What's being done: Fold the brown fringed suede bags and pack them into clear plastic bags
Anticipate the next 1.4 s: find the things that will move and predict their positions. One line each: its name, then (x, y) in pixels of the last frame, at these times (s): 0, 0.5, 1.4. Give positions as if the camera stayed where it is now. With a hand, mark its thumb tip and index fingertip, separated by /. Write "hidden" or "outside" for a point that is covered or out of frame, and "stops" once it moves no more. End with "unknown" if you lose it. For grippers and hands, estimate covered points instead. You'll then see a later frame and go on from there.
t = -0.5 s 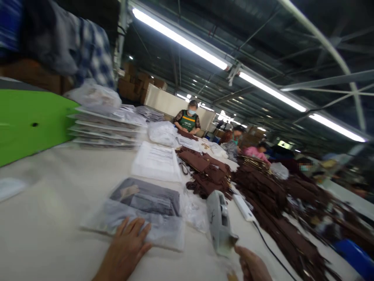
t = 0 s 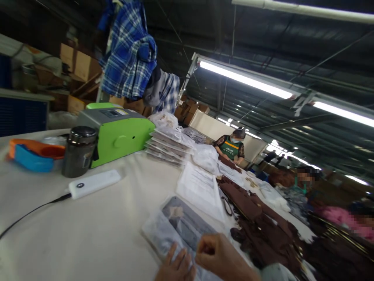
right hand: (201, 263)/(200, 265) (159, 233)/(163, 217) (174, 224)/(176, 203)

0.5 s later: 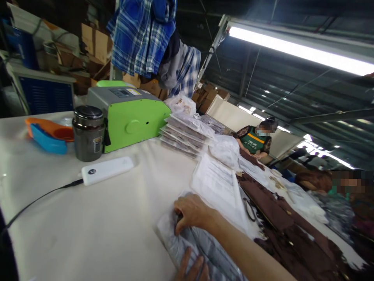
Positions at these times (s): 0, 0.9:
right hand: (174, 233)/(178, 215) (192, 231)/(194, 206)

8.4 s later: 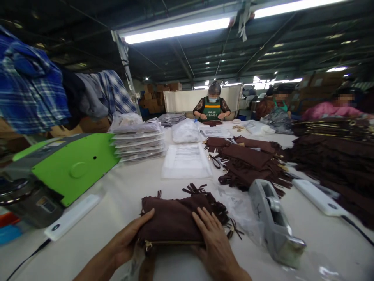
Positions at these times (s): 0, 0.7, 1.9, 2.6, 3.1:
brown fringed suede bag: (175, 219) (155, 200) (163, 181) (170, 229) (177, 226)
left hand: (159, 214)/(162, 218) (108, 185)/(121, 187) (123, 187)/(136, 185) (121, 262)/(134, 249) (90, 280)/(99, 269)
right hand: (201, 246)/(193, 214) (186, 197)/(192, 194) (204, 184)/(190, 182) (181, 254)/(173, 228) (145, 241)/(144, 222)

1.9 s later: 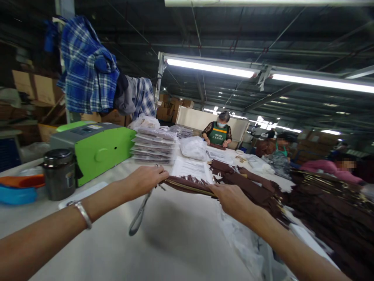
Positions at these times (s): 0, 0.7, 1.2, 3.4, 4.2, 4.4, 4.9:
brown fringed suede bag: (188, 186) (180, 234) (185, 234) (183, 232) (182, 230) (179, 221) (180, 221)
left hand: (155, 181)/(164, 183) (127, 254)/(140, 246) (97, 264)/(105, 256) unknown
right hand: (224, 198)/(210, 194) (192, 259)/(186, 233) (157, 239)/(155, 221) (175, 267)/(171, 275) (171, 240)/(158, 232) (173, 227)/(169, 222) (178, 220)/(175, 214)

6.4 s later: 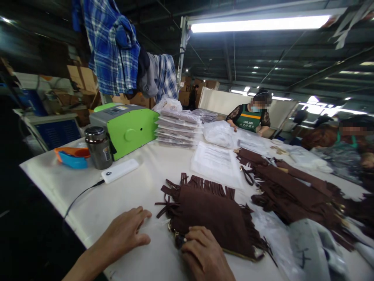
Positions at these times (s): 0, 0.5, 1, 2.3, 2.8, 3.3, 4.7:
brown fringed suede bag: (212, 218) (204, 211) (204, 211) (186, 204) (200, 211) (214, 218) (203, 222)
left hand: (142, 237)/(149, 219) (165, 219)/(169, 204) (154, 187)/(156, 183) (188, 202)/(199, 203) unknown
right hand: (184, 252)/(182, 250) (205, 221)/(202, 220) (195, 238)/(192, 222) unknown

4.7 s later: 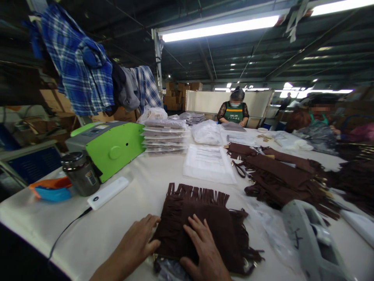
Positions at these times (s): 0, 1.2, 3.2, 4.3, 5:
left hand: (152, 243)/(161, 226) (174, 214)/(169, 198) (215, 241)/(221, 222) (164, 228)/(167, 210) (185, 214)/(178, 198)
right hand: (190, 260)/(183, 227) (204, 243)/(199, 228) unknown

